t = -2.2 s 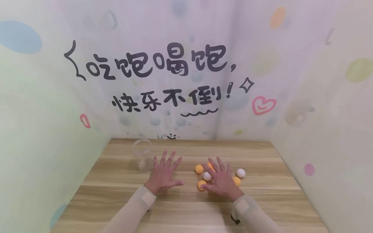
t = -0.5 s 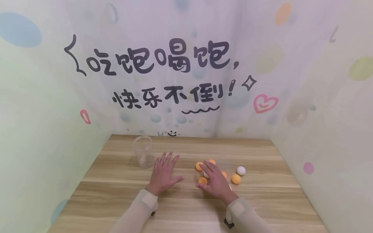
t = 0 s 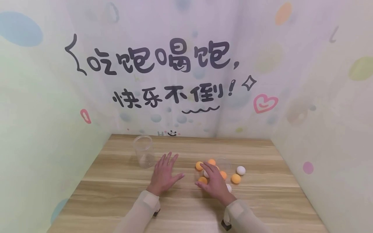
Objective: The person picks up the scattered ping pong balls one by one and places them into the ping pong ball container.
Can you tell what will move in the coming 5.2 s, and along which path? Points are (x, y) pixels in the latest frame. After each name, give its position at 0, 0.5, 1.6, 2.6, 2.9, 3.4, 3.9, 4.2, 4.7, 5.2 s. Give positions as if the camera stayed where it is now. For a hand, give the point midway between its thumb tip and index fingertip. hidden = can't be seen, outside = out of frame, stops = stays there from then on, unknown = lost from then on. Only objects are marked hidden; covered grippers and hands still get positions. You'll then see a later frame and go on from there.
orange ping pong ball: (203, 181) (203, 181) (203, 181) (200, 183) (199, 183) (200, 184) (199, 184) (198, 184) stops
left hand: (180, 164) (179, 164) (172, 162) (160, 159) (157, 158) (151, 157) (147, 156) (145, 156) (142, 154) (140, 151)
right hand: (197, 173) (197, 174) (194, 178) (194, 183) (194, 183) (196, 183) (197, 183) (195, 183) (193, 182) (192, 182)

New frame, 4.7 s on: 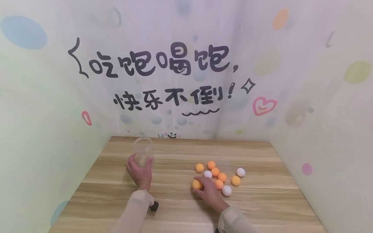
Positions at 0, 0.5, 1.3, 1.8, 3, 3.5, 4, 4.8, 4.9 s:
clear plastic container: (144, 153) (144, 153) (144, 153) (145, 153) (145, 154) (149, 156) (152, 158) (157, 160) (157, 160)
orange ping pong ball: (196, 184) (196, 184) (196, 182) (197, 181) (190, 177) (189, 176) (188, 174) stops
left hand: (142, 156) (140, 152) (141, 150) (142, 149) (143, 148) (147, 149) (150, 150) (155, 153) (156, 154)
right hand: (193, 183) (192, 183) (192, 181) (192, 179) (185, 175) (183, 174) (185, 172) stops

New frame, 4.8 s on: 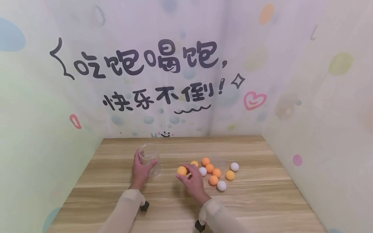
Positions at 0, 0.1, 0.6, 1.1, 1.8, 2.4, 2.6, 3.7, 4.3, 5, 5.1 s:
clear plastic container: (150, 160) (150, 160) (152, 162) (154, 163) (155, 164) (156, 165) (157, 166) (159, 167) (163, 169) (167, 170) (167, 169)
orange ping pong ball: (182, 171) (182, 171) (182, 170) (182, 168) (181, 166) (179, 165) (178, 164) (174, 161) (172, 158) stops
left hand: (148, 154) (149, 154) (152, 155) (152, 156) (154, 157) (155, 158) (156, 159) (159, 160) (162, 162) (166, 163) (166, 164)
right hand: (178, 170) (178, 169) (179, 168) (179, 167) (179, 165) (176, 163) (175, 163) (173, 159) (171, 157) stops

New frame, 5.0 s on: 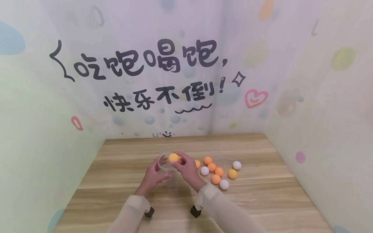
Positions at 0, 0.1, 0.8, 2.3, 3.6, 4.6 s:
orange ping pong ball: (174, 158) (173, 158) (173, 160) (173, 172) stops
right hand: (172, 157) (172, 157) (173, 158) (182, 164) (187, 161) (187, 163)

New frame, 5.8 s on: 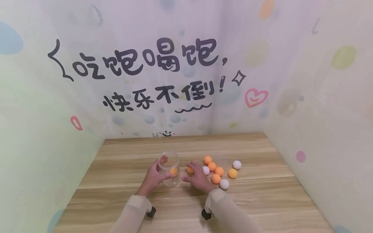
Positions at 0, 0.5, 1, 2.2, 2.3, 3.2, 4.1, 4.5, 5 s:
orange ping pong ball: (190, 169) (189, 170) (189, 171) (189, 173) (188, 174) (186, 173) (185, 164) (184, 162) (183, 159)
right hand: (184, 170) (184, 172) (185, 174) (187, 172) (187, 172) (184, 172) (183, 161) (182, 159) (182, 158)

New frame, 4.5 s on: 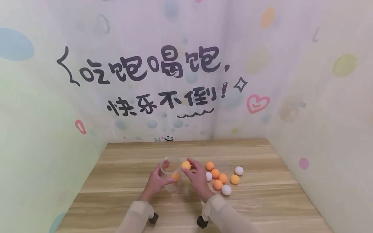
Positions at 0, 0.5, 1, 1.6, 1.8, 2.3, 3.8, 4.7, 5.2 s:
orange ping pong ball: (186, 166) (185, 164) (182, 163) (180, 163) (179, 162) (176, 162) (169, 183) stops
right hand: (184, 163) (184, 162) (181, 162) (178, 161) (178, 161) (175, 161) (179, 165) (182, 170) (183, 172)

